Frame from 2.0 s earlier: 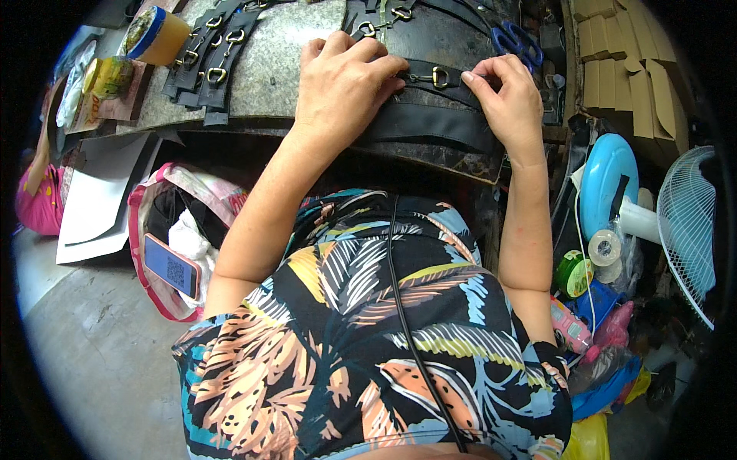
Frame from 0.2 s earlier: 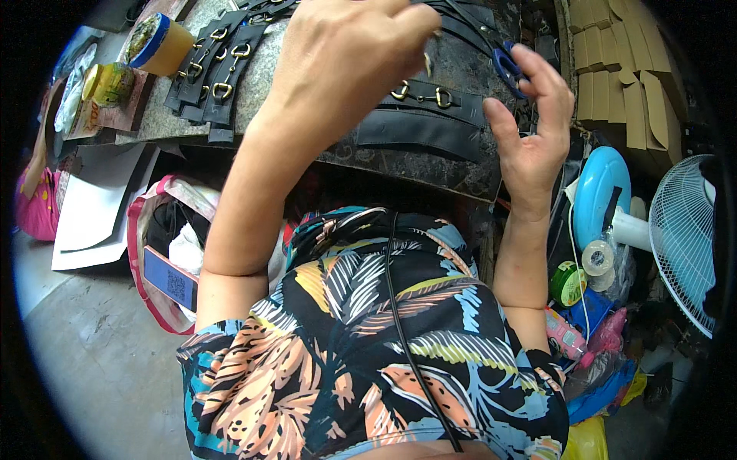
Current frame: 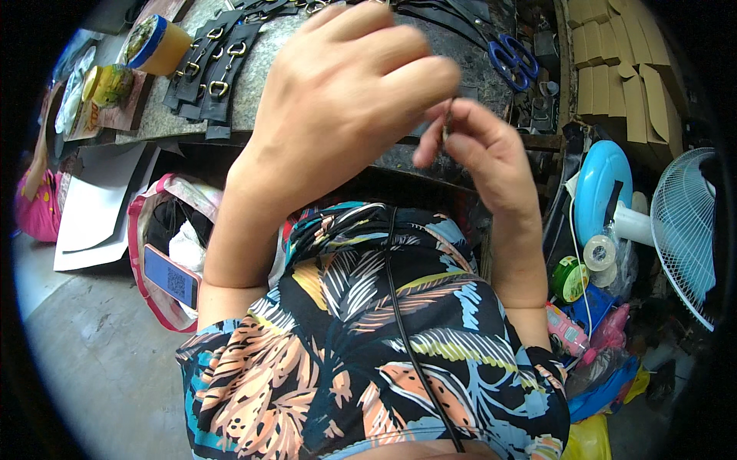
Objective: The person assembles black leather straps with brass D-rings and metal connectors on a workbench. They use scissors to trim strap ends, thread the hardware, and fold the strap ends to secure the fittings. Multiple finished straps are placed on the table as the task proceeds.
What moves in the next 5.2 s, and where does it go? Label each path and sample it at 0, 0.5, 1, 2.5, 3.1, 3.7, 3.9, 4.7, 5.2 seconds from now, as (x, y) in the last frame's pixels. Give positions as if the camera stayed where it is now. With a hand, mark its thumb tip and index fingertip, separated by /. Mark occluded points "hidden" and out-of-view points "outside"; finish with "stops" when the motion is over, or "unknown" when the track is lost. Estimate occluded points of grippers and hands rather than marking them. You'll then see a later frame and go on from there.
brass D-ring connector with black leather tabs: (446, 124) (416, 128) (416, 128) (421, 123) (410, 122) (410, 122) (411, 121) (420, 113) (430, 122)
left hand: (410, 98)/(428, 80) (370, 132)/(376, 121) (386, 132)/(392, 112) (383, 121)/(388, 109) (368, 122)/(370, 110) (379, 127)/(390, 113) (383, 128)/(393, 114) (417, 119)/(407, 97) (394, 122)/(387, 109)
right hand: (452, 140)/(428, 101) (459, 128)/(456, 119) (457, 135)/(460, 125) (450, 127)/(447, 112) (461, 128)/(461, 119) (452, 135)/(455, 121) (451, 134)/(457, 123) (414, 161)/(427, 101) (461, 129)/(451, 121)

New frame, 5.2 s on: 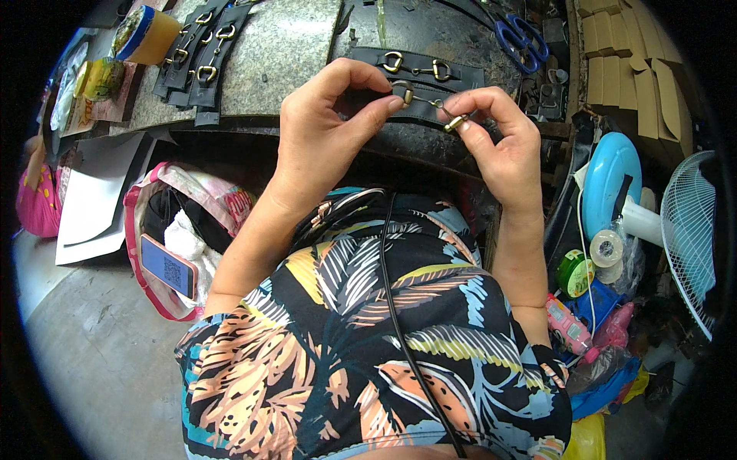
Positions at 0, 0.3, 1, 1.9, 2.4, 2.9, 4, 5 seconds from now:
brass D-ring connector with black leather tabs: (432, 103) (417, 102) (416, 106) (416, 103) (442, 97) (466, 93) stops
wide black leather strap: (417, 106) (417, 106) (417, 106) (417, 106) (417, 106) (417, 106) (422, 127) (406, 124)
blue-handled scissors: (512, 33) (512, 33) (512, 33) (512, 33) (512, 33) (508, 30) (460, 225) (495, 215)
left hand: (393, 103)/(385, 90) (383, 108)/(380, 95) (369, 109)/(374, 93) (362, 114)/(362, 97) (361, 107)/(354, 86) (367, 112)/(352, 92) (391, 126)/(376, 117) (353, 122)/(341, 104)
right hand: (466, 112)/(455, 103) (456, 107)/(460, 101) (458, 109)/(465, 106) (426, 113)/(427, 88) (444, 87)/(450, 71) (528, 47)/(533, 30) (471, 265)/(458, 261) (503, 251)/(491, 254)

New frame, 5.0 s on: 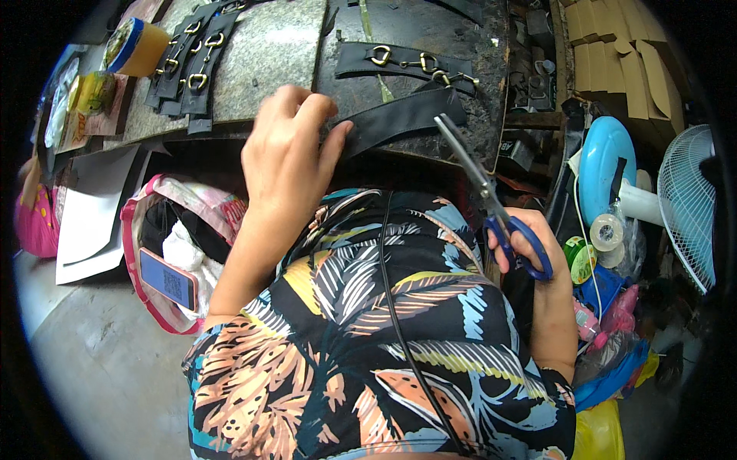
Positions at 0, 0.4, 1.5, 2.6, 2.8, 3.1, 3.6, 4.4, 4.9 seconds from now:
brass D-ring connector with black leather tabs: (457, 79) (457, 79) (457, 79) (457, 79) (457, 79) (456, 86) (423, 111) (420, 114) (419, 118)
wide black leather strap: (397, 118) (420, 110) (387, 121) (430, 125) (439, 122) (404, 125) stops
blue-handled scissors: (493, 205) (492, 200) (474, 199) (494, 52) (477, 41) (486, 44) stops
left hand: (344, 122)/(332, 104) (411, 119)/(399, 94) (402, 95)/(412, 104) (414, 126)/(429, 106) (421, 109)/(419, 90) (425, 92)/(420, 78) (370, 111)/(373, 97) (371, 114)/(367, 106) (369, 115)/(370, 100)
right hand: (504, 240)/(492, 245) (501, 219)/(482, 235) (479, 242)/(470, 239) (499, 72)/(520, 67) (480, 49)/(499, 41) (472, 116)/(490, 110) (472, 110)/(472, 110) (465, 106)/(465, 109) (467, 127)/(467, 116)

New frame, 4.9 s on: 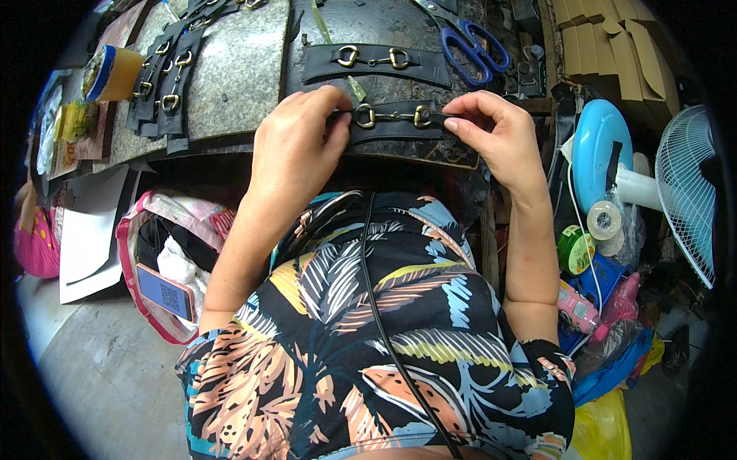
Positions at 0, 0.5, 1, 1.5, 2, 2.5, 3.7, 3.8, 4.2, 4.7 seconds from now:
brass D-ring connector with black leather tabs: (394, 116) (406, 110) (402, 104) (437, 103) (427, 108) (429, 105) (428, 104) (422, 99) (415, 95) (419, 100)
left hand: (342, 118)/(342, 103) (396, 115)/(401, 87) (378, 97)/(391, 74) (429, 113)/(424, 97) (413, 107)/(406, 98) (414, 115)/(415, 102) (416, 112)/(413, 94) (418, 105)/(413, 88) (415, 105)/(409, 78) (411, 109)/(410, 83)
right hand: (447, 121)/(447, 110) (448, 106)/(441, 101) (456, 101)/(447, 90) (447, 108)/(444, 86) (442, 118)/(447, 105) (455, 113)/(453, 94) (471, 136)/(475, 132) (452, 141)/(462, 141) (445, 129)/(459, 138) (438, 131)/(451, 136)

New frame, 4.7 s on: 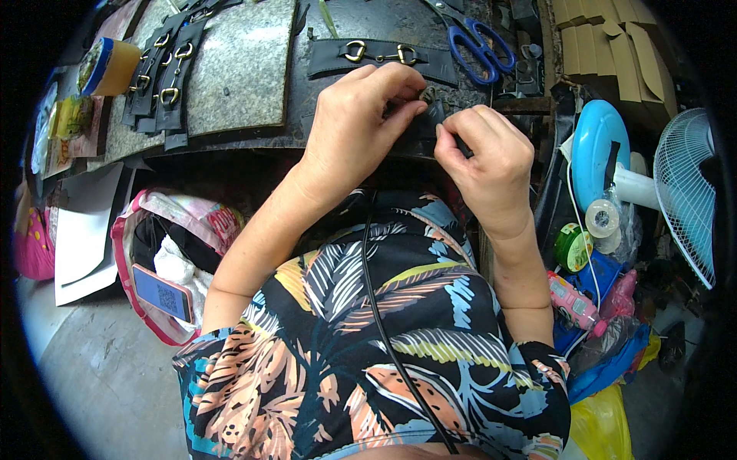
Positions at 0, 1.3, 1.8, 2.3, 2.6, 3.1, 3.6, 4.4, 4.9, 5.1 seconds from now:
brass D-ring connector with black leather tabs: (426, 98) (440, 104) (441, 95) (442, 97) (432, 96) (397, 117) (387, 114) (351, 123) (360, 108) (358, 109)
left hand: (417, 106)/(417, 80) (427, 106)/(427, 92) (429, 103)/(429, 88) (432, 108)/(436, 84) (434, 109)/(431, 99) (388, 131)/(410, 92) (311, 122)/(315, 102) (337, 131)/(336, 116) (347, 107)/(354, 114) (344, 108)/(351, 115)
right hand: (445, 129)/(458, 134) (438, 109)/(445, 111) (434, 100)/(442, 106) (476, 88)/(471, 86) (471, 95)/(464, 96) (446, 112)/(452, 110) (436, 113)/(454, 116) (364, 128)/(360, 107) (375, 114)/(376, 108) (373, 112)/(375, 100)

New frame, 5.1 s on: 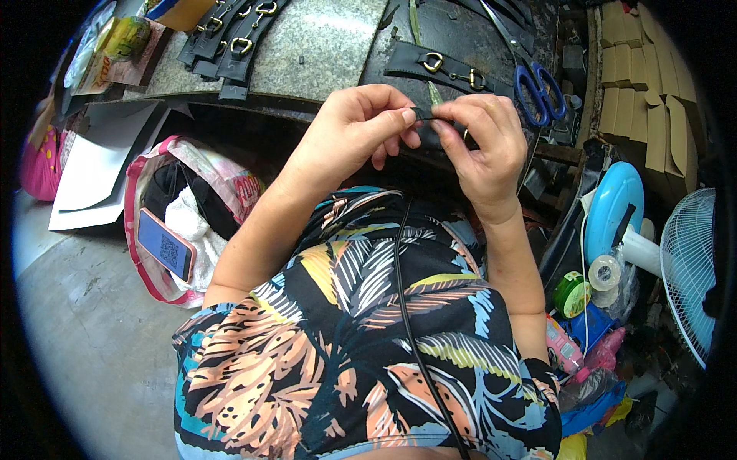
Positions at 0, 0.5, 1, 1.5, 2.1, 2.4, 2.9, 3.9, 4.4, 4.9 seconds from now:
brass D-ring connector with black leather tabs: (424, 116) (420, 117) (437, 122) (429, 118) (426, 124) (428, 125) (443, 130) (445, 129) (451, 122) (458, 126)
left hand: (413, 111)/(414, 120) (412, 115)/(417, 122) (424, 128)/(431, 122) (422, 126)/(427, 123) (419, 119)/(422, 126) (399, 112)/(394, 118) (376, 121)/(366, 115) (404, 135)/(414, 111) (418, 130)/(429, 105) (435, 127)/(440, 106)
right hand: (435, 123)/(442, 113) (424, 127)/(432, 111) (446, 113)/(440, 111) (433, 123)/(441, 120) (433, 141)/(431, 127) (460, 149)/(474, 126) (484, 151)/(488, 146) (489, 152)/(496, 142) (505, 142)/(499, 124) (500, 139)/(504, 127)

